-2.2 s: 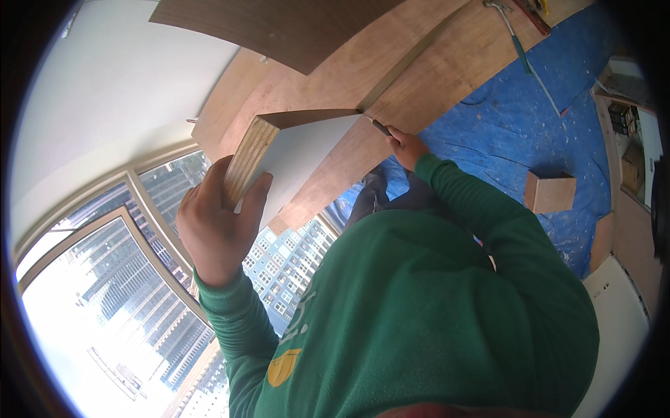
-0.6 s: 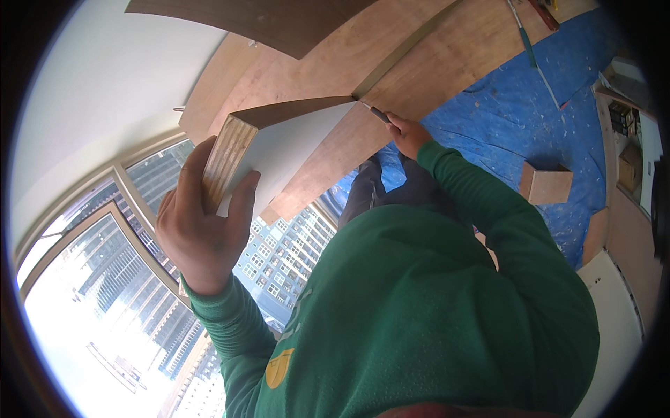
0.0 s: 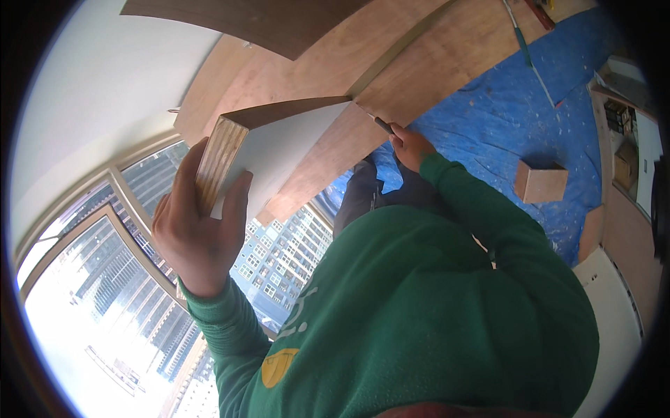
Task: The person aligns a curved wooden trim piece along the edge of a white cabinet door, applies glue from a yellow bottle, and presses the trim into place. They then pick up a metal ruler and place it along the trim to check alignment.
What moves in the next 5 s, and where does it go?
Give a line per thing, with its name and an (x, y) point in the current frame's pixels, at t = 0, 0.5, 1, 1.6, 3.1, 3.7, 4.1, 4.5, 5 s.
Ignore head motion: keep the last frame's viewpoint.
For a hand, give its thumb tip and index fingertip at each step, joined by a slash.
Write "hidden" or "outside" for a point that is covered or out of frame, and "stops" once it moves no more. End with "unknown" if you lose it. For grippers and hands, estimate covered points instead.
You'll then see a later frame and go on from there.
white plywood cabinet door: (268, 155) (271, 156) (269, 157) (273, 159) (277, 156) (273, 153) (285, 154) (280, 153) (271, 149)
black and orange utility knife: (384, 125) (375, 111) (373, 112) (378, 111) (369, 108) (377, 95) (324, 67) (338, 59) (341, 58)
long wood-veneer trim strip: (398, 48) (398, 48) (398, 48) (398, 48) (398, 48) (398, 48) (398, 48) (398, 48) outside
left hand: (237, 177)/(203, 141) (239, 178)/(201, 145) (239, 182)/(203, 148) (242, 182)/(206, 147) (246, 181)/(210, 144) (246, 179)/(209, 139) (255, 192)/(212, 155) (253, 184)/(209, 148) (255, 180)/(215, 143)
right hand: (391, 134)/(390, 121) (384, 120)/(382, 110) (381, 121)/(379, 110) (386, 121)/(383, 112) (378, 117)/(376, 107) (383, 106)/(382, 96) (332, 62)/(329, 58) (350, 80)/(349, 76) (359, 79)/(351, 76)

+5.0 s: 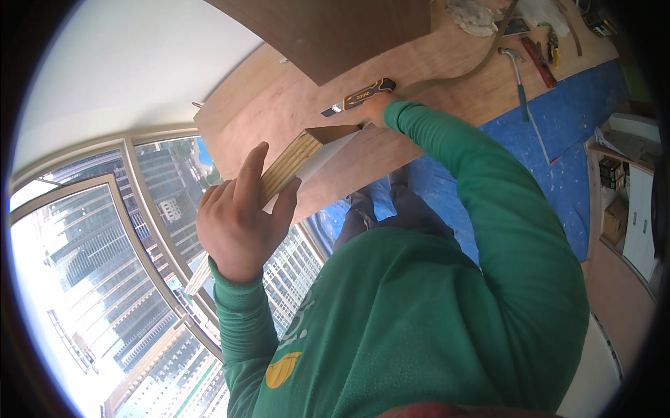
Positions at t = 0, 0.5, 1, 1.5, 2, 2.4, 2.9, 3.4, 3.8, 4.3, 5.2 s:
black and orange utility knife: (361, 97) (358, 106) (349, 93) (378, 140) (375, 143) (381, 151) (383, 143) (383, 134) (378, 136) (398, 122) (474, 80)
long wood-veneer trim strip: (476, 67) (413, 50) (413, 50) (413, 50) (413, 50) (413, 50) (413, 50) (413, 50) (413, 50) (415, 51) (437, 60)
left hand: (286, 183)/(265, 145) (285, 185)/(265, 146) (285, 190)/(264, 151) (278, 187)/(257, 147) (275, 180)/(253, 142) (272, 176)/(252, 139) stops
right hand: (373, 119)/(367, 115) (367, 107)/(356, 97) (357, 97)/(348, 84) (377, 144)/(385, 152) (376, 148)/(382, 155) (382, 159)/(389, 165) (385, 147)/(393, 151) (384, 139)/(394, 142) (379, 141)/(388, 144) (403, 131)/(411, 127) (467, 86)/(479, 89)

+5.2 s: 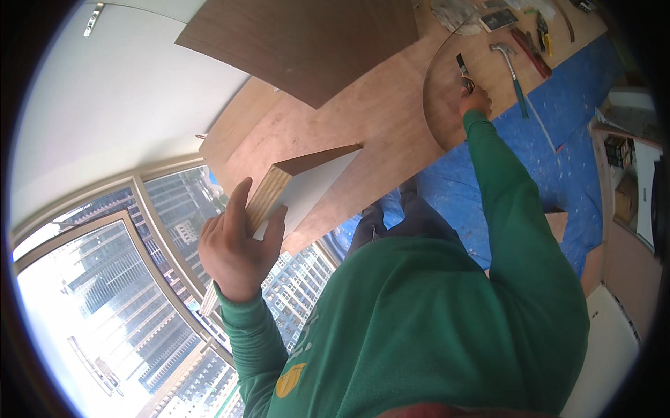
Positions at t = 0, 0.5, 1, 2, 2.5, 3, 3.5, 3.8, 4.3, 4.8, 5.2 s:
white plywood cabinet door: (298, 191) (301, 195) (300, 200) (293, 220) (291, 228) (281, 243) (246, 266) (249, 265) (256, 251) (262, 236) (250, 256)
black and orange utility knife: (468, 82) (473, 96) stops
long wood-veneer trim strip: (429, 65) (419, 59) (448, 30) outside hidden outside outside (327, 3) (288, 60) (282, 55) (288, 54)
left hand: (275, 212)/(249, 182) (278, 212)/(251, 182) (278, 208)/(251, 179) (281, 205)/(252, 180) (279, 209)/(251, 176) (272, 206)/(249, 178) (274, 207)/(245, 186) (277, 203)/(245, 184) (256, 235)/(212, 227) (212, 298)/(198, 295) (207, 297)/(200, 297)
right hand: (463, 88)/(475, 89) (419, 107)/(417, 103) (429, 95)/(421, 72) (514, 56)/outside unknown

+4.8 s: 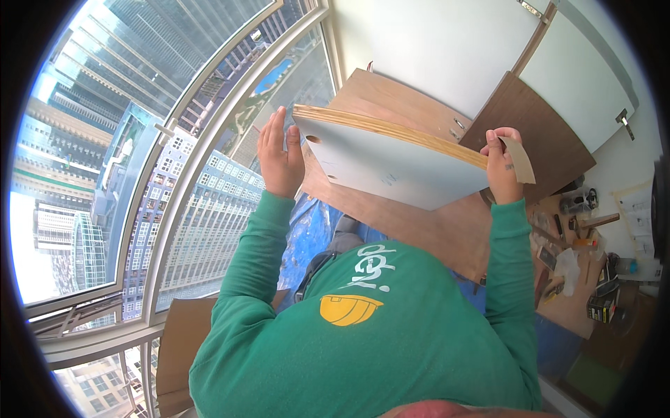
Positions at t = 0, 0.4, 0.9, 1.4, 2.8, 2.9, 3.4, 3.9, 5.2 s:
white plywood cabinet door: (385, 165) (387, 163) (386, 164) (388, 163) (394, 162) (396, 162) (384, 159) (419, 181) (374, 152)
long wood-veneer trim strip: (515, 152) (516, 155) (518, 156) (518, 154) (516, 155) (516, 156) (508, 155) (525, 230) (467, 72)
left hand: (296, 128)/(285, 110) (293, 122)/(291, 113) (288, 120)/(291, 117) (282, 127)/(280, 131) (308, 122)/(316, 109) (320, 124)/(326, 108) (433, 185)/(450, 146) (404, 171)/(422, 135) (297, 117)/(321, 108)
right hand: (490, 130)/(493, 134) (489, 132)/(492, 138) (490, 133)/(492, 138) (490, 132)/(493, 137) (489, 130)/(491, 137) (488, 131)/(490, 137) (484, 131)/(488, 137) (471, 140)/(479, 132) (469, 87)/(474, 69)

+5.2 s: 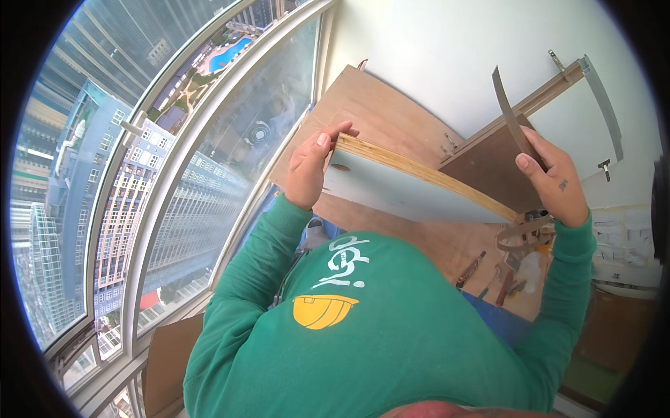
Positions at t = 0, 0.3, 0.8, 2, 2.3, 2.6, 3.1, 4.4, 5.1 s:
white plywood cabinet door: (410, 188) (397, 179) (395, 171) (400, 177) (378, 172) (364, 170) (364, 168) (397, 176) (366, 173)
long wood-veneer trim strip: (518, 136) (446, 124) (438, 119) (487, 245) (485, 247) (489, 236) (472, 239) (460, 237) (460, 237)
left hand: (326, 136)/(348, 124) (335, 138)/(358, 129) (340, 135)/(362, 127) (301, 106)/(311, 95) (289, 107)/(299, 96) (283, 106)/(291, 95) (284, 105)/(293, 94) (321, 111)/(289, 91) (304, 101)/(277, 91)
right hand: (522, 157)/(520, 129) (456, 148)/(465, 124) (451, 144)/(457, 122) (481, 255)/(479, 248) (478, 249)/(473, 241) (488, 240)/(475, 233) (470, 243)/(463, 242) (473, 277)/(467, 282) (511, 220)/(514, 228)

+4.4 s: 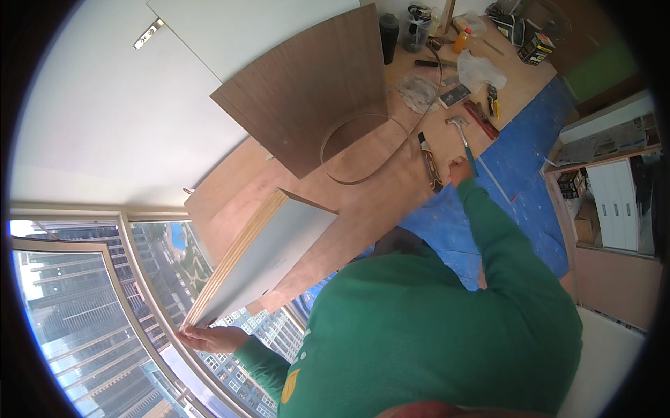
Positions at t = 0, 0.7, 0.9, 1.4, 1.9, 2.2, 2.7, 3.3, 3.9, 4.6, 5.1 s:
white plywood cabinet door: (267, 249) (259, 270) (259, 275) (260, 280) (261, 261) (255, 255) (241, 261) (235, 294) (237, 298) (238, 301) (238, 306)
flat metal file with black handle: (434, 64) hidden hidden hidden (440, 62) (434, 59) (461, 70) (177, 342) (179, 342) (185, 337) (189, 334)
left hand: (183, 333)/(174, 331) (178, 333)/(173, 336) (179, 333)/(174, 337) (180, 335)/(175, 340) (178, 326)/(179, 334) (179, 316)/(179, 327) (188, 296)/(186, 291) (206, 291)/(191, 283) (207, 289)/(189, 284) (211, 293)/(195, 287) (213, 300)/(203, 295)
right hand: (445, 160)/(448, 168) (412, 68)/(425, 66) (412, 64)/(424, 62) (419, 62)/(425, 62) (440, 66)/(436, 66) (437, 71)/(428, 72) (457, 92)/(450, 77) (227, 307)/(193, 315) (215, 300)/(189, 321) (218, 295)/(196, 313) (228, 292)/(203, 310)

